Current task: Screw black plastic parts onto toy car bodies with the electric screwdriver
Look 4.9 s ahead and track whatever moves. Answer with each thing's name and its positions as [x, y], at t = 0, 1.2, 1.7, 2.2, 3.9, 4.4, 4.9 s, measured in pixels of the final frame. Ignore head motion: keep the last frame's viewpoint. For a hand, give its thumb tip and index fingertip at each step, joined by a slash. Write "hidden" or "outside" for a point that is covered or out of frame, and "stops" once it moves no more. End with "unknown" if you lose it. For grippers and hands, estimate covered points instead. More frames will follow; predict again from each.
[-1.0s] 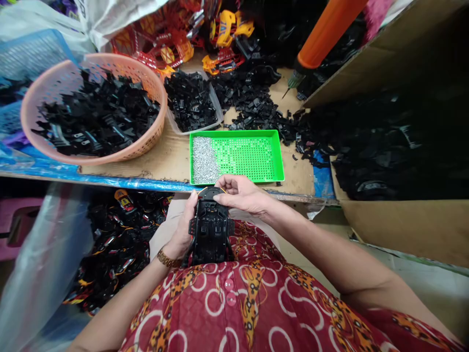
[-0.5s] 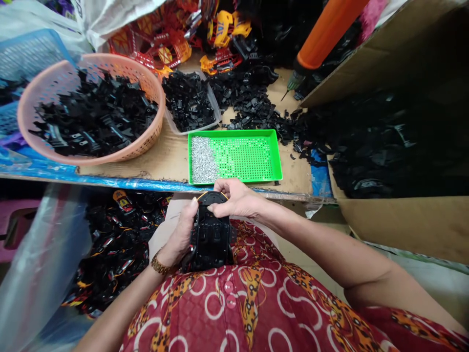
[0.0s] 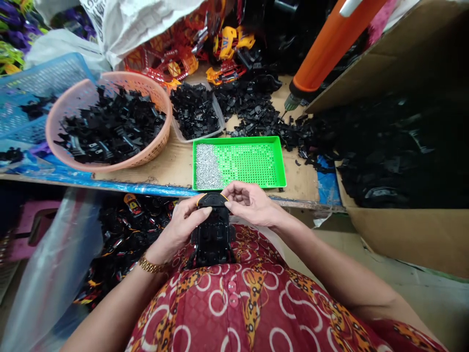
black and orange toy car body: [213, 230] [211, 218] [210, 229] [218, 228] [217, 228] [216, 228] [221, 226]
orange electric screwdriver: [331, 41] outside outside hidden hidden hidden outside
left hand: [212, 206]/[220, 202] [217, 202]/[219, 199] [216, 204]/[219, 201] [217, 207]/[220, 209] [221, 207]/[217, 215] [220, 208]/[221, 207] [224, 200]/[232, 199]
right hand: [223, 207]/[223, 202] [316, 56]/[345, 19] [319, 30]/[310, 19] unknown

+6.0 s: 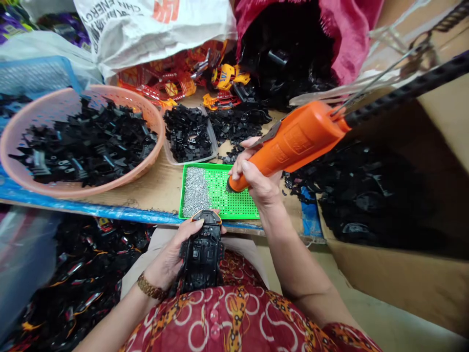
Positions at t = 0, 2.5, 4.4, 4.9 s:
black and orange toy car body: [203, 251] [200, 258] [203, 263] [204, 269]
orange electric screwdriver: [287, 147] hidden [297, 208] [318, 219]
left hand: [206, 220]/[215, 211] [189, 217]/[195, 205] [197, 216]/[200, 211] [198, 221]/[206, 229]

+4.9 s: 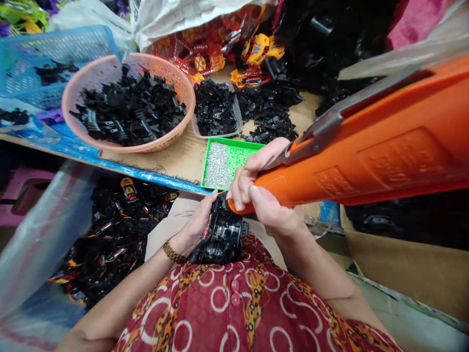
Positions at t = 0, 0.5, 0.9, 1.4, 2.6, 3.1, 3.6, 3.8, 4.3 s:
black and orange toy car body: [222, 231] [222, 226] [221, 223] [224, 216] [228, 211] [229, 210] [229, 210] [227, 211] [228, 214]
orange electric screwdriver: [376, 141] [401, 149] [402, 119] [379, 117] [330, 101] [331, 101] [323, 107] [321, 105] [341, 96]

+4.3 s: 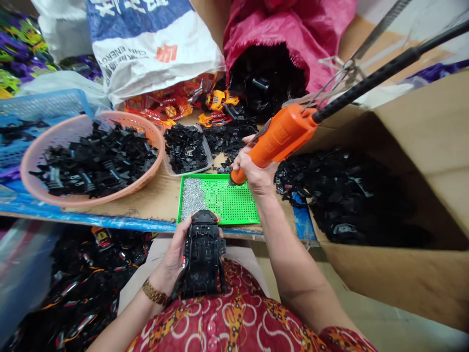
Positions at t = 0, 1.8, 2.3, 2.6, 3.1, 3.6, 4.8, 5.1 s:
black and orange toy car body: [202, 254] hidden [201, 251] [202, 251] [202, 256] [201, 251] [202, 245] [201, 244]
orange electric screwdriver: [274, 143] [272, 183] [272, 187] [273, 188] [277, 209] [284, 206] [280, 145] [277, 146]
right hand: [239, 153]/[247, 142] [219, 204]/[231, 178] [213, 208]/[217, 189] [214, 211]/[218, 183] [205, 224]/[219, 220] [252, 206]/[266, 190] [248, 152]/[255, 140] [245, 152]/[253, 140]

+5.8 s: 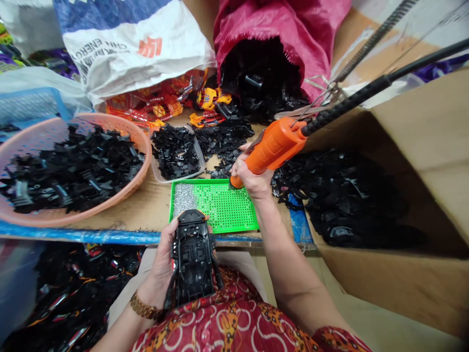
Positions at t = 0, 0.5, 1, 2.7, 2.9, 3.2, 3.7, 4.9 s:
black and orange toy car body: [193, 258] [193, 259] [193, 261] [198, 267] [199, 268] [199, 270] [195, 270] [169, 252]
orange electric screwdriver: [268, 152] [268, 152] [285, 148] [274, 216] [283, 208] [284, 215] [287, 233] [288, 158]
left hand: [183, 219]/[203, 218] [180, 221]/[200, 219] [182, 223]/[201, 219] [187, 223]/[193, 228] [187, 224]/[189, 229] [188, 224]/[193, 227] [188, 233]/[195, 231] [143, 219]/[180, 213]
right hand: [234, 162]/[243, 151] [235, 161]/[245, 150] [247, 157]/[257, 144] [200, 245]/[195, 225] [198, 237]/[193, 215] unknown

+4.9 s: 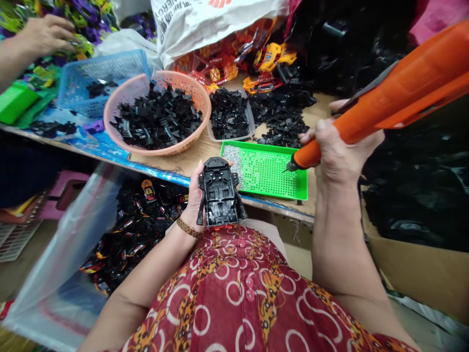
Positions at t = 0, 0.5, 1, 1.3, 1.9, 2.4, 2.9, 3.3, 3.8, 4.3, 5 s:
black and orange toy car body: [219, 193] [217, 181] [229, 203] [218, 209] [215, 188] [217, 192] [216, 194] [215, 195] [213, 198] [221, 212] [238, 221]
orange electric screwdriver: [385, 101] [433, 13] stops
small black plastic part: hidden hidden hidden hidden hidden hidden hidden hidden [253, 115] [248, 153] [251, 186]
left hand: [205, 159]/[231, 164] [191, 146]/[212, 151] [191, 157]/[233, 171] [211, 187]/[229, 179] [209, 157]/[227, 154] [212, 160]/[227, 157] [211, 163]/[226, 161] [211, 165]/[223, 166] [211, 163]/[224, 164] [228, 175]/[234, 179] [251, 193]/[247, 195]
right hand: [317, 121]/[331, 108] [337, 172]/[373, 133] [253, 221]/[243, 172] [248, 205]/[241, 166] [245, 135]/[237, 135] [239, 133]/[235, 135] [274, 113]/[270, 112] [265, 116]/[259, 110] [254, 106]/[249, 116] [244, 161]/[249, 162] [255, 193]/[262, 197]

